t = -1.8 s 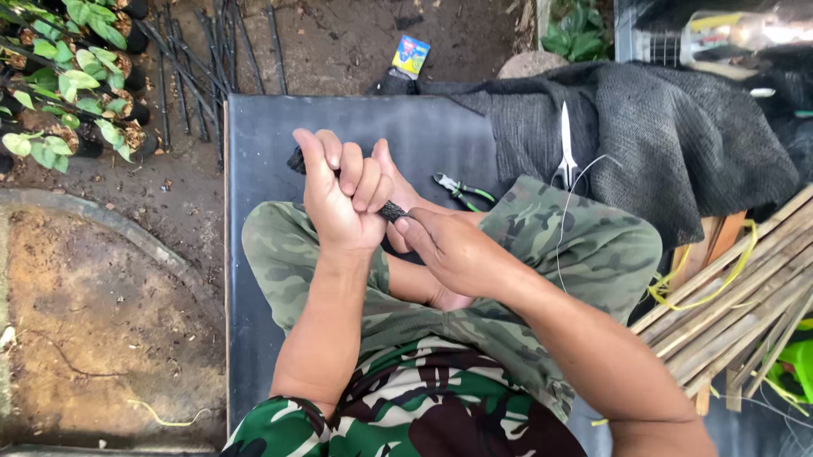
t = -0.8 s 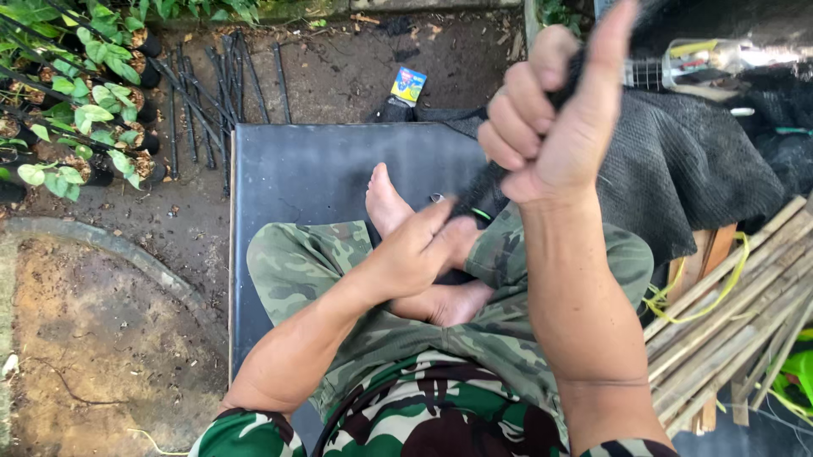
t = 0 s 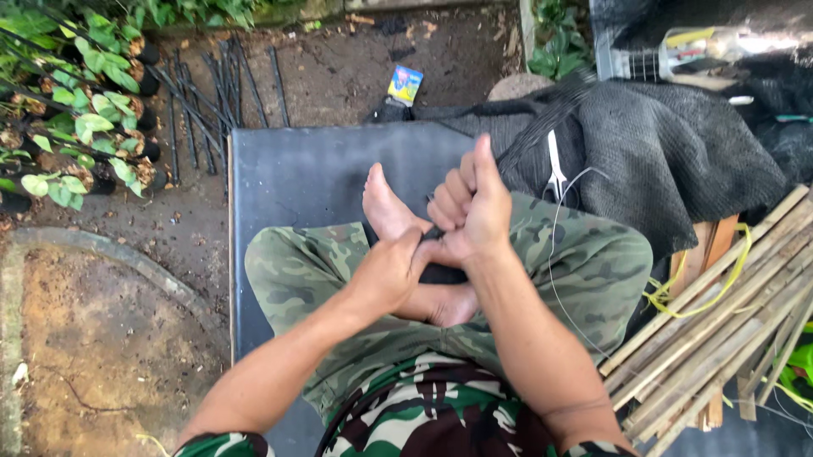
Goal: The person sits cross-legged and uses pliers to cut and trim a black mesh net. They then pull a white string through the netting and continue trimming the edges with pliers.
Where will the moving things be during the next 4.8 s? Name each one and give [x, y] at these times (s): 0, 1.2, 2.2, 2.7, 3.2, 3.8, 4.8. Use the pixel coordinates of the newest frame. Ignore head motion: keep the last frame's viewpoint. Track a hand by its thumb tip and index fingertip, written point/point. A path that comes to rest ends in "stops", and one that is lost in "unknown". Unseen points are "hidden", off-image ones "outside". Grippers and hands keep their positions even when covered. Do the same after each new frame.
black mesh-wrapped stick: [434, 234] [425, 262] [419, 257] [419, 243] [428, 228] [430, 223] [428, 254]
left hand: [428, 240]/[428, 246] [415, 267]/[414, 282] [417, 263]/[423, 274] [425, 257]/[425, 256] [429, 238]/[426, 229] [425, 233]/[423, 223] [395, 279]/[405, 305]
right hand: [492, 140]/[476, 193] [474, 167]/[462, 212] [455, 176]/[444, 220] [437, 190]/[437, 223] [437, 189]/[397, 202] [443, 179]/[405, 197] [529, 129]/[496, 146]

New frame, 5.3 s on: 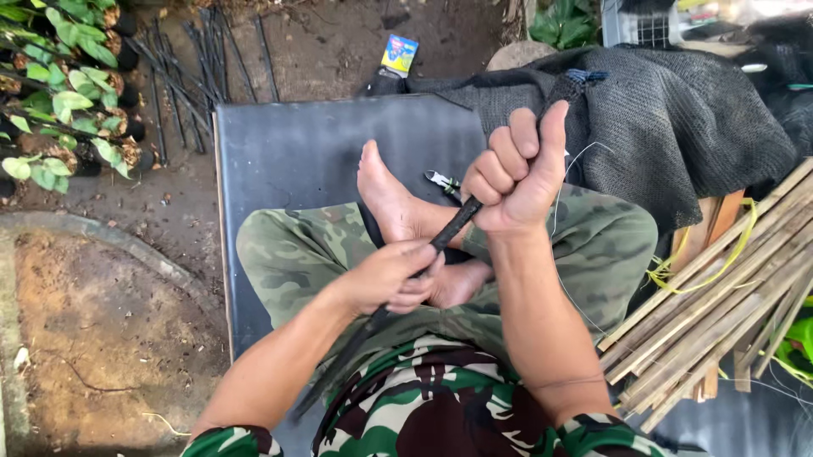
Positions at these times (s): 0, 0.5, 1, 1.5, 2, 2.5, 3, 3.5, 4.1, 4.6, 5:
black mesh-wrapped stick: [447, 234] [444, 214] [452, 247] [439, 224] [435, 238] [422, 247] [429, 218] [424, 199] [413, 228] [440, 190] [436, 197]
left hand: [426, 241]/[429, 265] [438, 236]/[439, 247] [436, 236]/[441, 268] [435, 232]/[433, 245] [430, 242]/[424, 250] [430, 247]/[427, 259] [428, 226]/[429, 221] [421, 214]/[430, 208] [417, 205]/[421, 210] [428, 214]/[427, 202] [427, 220]/[430, 212]
right hand: [562, 98]/[525, 147] [522, 111]/[503, 164] [536, 125]/[508, 184] [499, 118]/[482, 177] [494, 130]/[481, 191] [479, 136]/[466, 192] [441, 156]/[420, 205] [441, 181]/[422, 183] [434, 203]/[421, 199] [440, 205]/[426, 197] [437, 212]/[432, 202]

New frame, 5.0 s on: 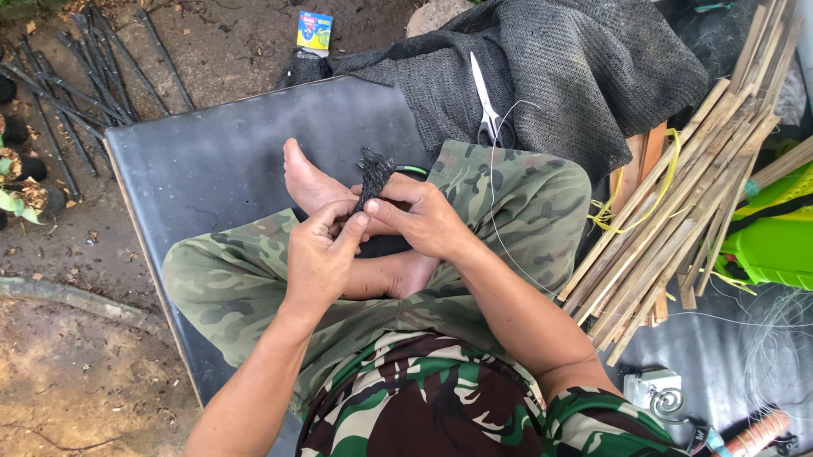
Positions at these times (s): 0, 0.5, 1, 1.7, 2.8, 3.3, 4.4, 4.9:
black mesh-wrapped stick: [368, 190] [336, 184] [348, 192] [357, 191] [352, 190] [329, 186] [351, 197] [352, 196]
thin white string: [494, 216] [504, 193] [438, 151] [427, 144] [422, 150] [380, 161] [383, 264] [400, 257]
left hand: [364, 216]/[366, 206] [334, 204]/[336, 201] [347, 211]/[344, 198] [349, 217]/[335, 198] [344, 216]/[340, 198] [325, 206]/[324, 193] [343, 214]/[343, 199] [346, 217]/[342, 201]
right hand: [371, 206]/[365, 195] [494, 113]/[512, 102] [399, 187]/[395, 182] [363, 200]/[366, 205] [364, 198]/[371, 215] [380, 210]/[379, 170] [368, 199]/[368, 209] [370, 202]/[373, 209]

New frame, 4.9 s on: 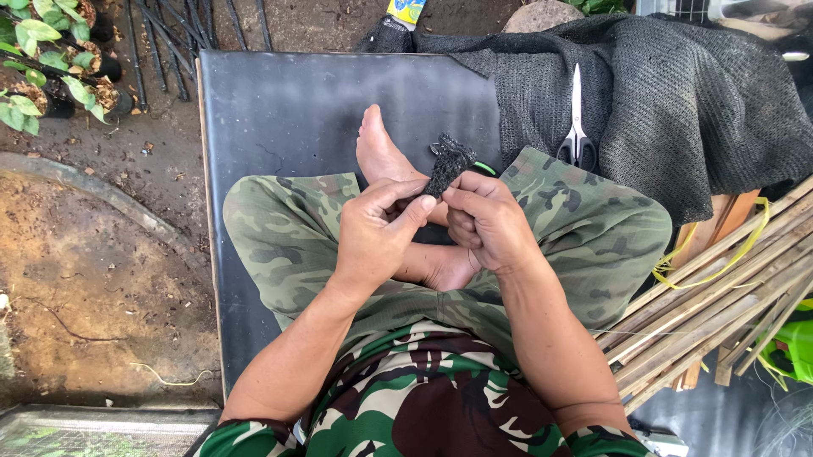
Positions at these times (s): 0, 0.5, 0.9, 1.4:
thin white string: [471, 258] [494, 255] [570, 318] [566, 311]
right hand: [452, 191]/[453, 200] [447, 192]/[438, 199] [426, 200]/[447, 183] [446, 193]/[450, 192]

